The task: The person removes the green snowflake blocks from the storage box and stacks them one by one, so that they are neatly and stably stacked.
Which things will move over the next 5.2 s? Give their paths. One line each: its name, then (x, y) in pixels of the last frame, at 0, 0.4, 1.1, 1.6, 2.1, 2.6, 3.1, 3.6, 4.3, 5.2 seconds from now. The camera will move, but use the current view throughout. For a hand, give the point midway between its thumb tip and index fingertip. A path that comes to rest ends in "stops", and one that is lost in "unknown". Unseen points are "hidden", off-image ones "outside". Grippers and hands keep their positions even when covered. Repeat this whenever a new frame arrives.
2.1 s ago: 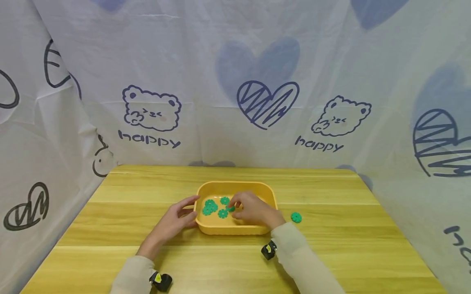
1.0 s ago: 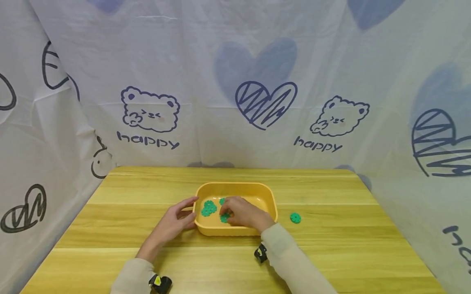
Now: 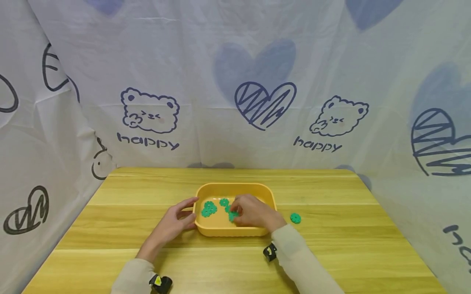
green snowflake block: (233, 216) (241, 211) (255, 204) (268, 201) (287, 204) (296, 214) stops
right hand: (230, 214) (238, 207) (252, 202) (264, 199) (282, 203) (291, 210) (291, 212) (290, 212) (290, 213) (280, 199)

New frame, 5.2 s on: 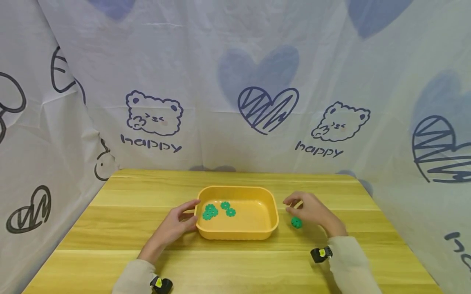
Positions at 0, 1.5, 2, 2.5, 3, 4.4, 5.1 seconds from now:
green snowflake block: (231, 212) (231, 213) (232, 216) (235, 217) (240, 217) (262, 207) (285, 210)
right hand: (281, 203) (229, 211) (230, 212) (235, 214) (239, 213) (260, 205) (283, 207)

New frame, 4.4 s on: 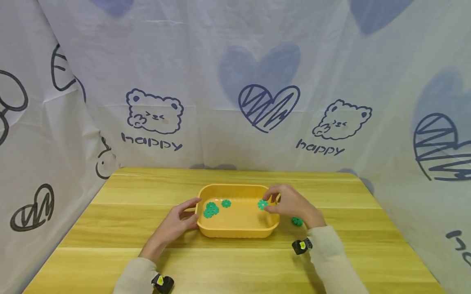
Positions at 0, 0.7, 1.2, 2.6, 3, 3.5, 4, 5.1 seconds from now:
green snowflake block: (263, 205) (286, 208) (294, 212) (297, 218) stops
right hand: (260, 203) (284, 206) (291, 209) (293, 215) (293, 216) (293, 216) (286, 203) (220, 208)

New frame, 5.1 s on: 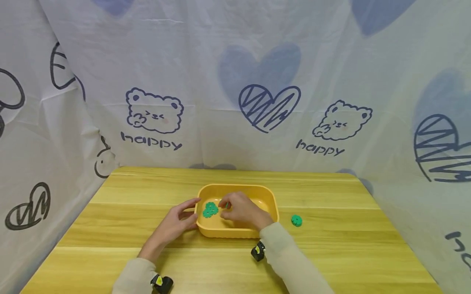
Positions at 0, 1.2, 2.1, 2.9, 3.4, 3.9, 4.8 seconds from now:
green snowflake block: (208, 213) (209, 215) (220, 209) (235, 201) (245, 198) (257, 199) (288, 203)
right hand: (219, 208) (208, 211) (221, 205) (234, 199) (244, 197) (255, 198) (284, 202)

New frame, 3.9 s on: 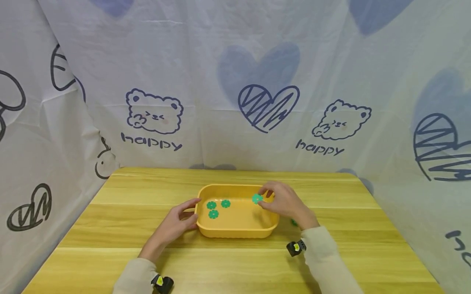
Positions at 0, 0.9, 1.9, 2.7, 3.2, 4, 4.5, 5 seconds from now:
green snowflake block: (257, 198) (288, 202) (298, 212) (298, 217) (303, 229) (309, 237) stops
right hand: (255, 197) (284, 201) (294, 210) (294, 214) (293, 215) (301, 229) (305, 235) (303, 233)

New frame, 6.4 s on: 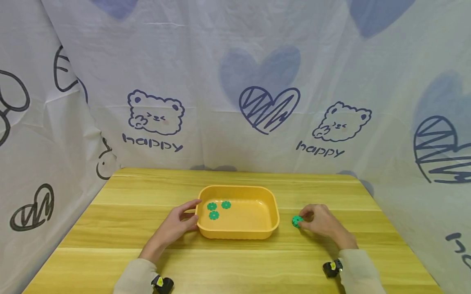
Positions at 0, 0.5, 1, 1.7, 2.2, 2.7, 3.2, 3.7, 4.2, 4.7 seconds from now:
green snowflake block: (213, 216) (213, 216) (213, 216) (213, 216) (213, 216) (213, 216) (215, 219) (217, 222) (221, 223) (228, 220)
right hand: (294, 218) (293, 217) (293, 214) (267, 203) (240, 208) (218, 213) (214, 216) (216, 219) (219, 220) (227, 216)

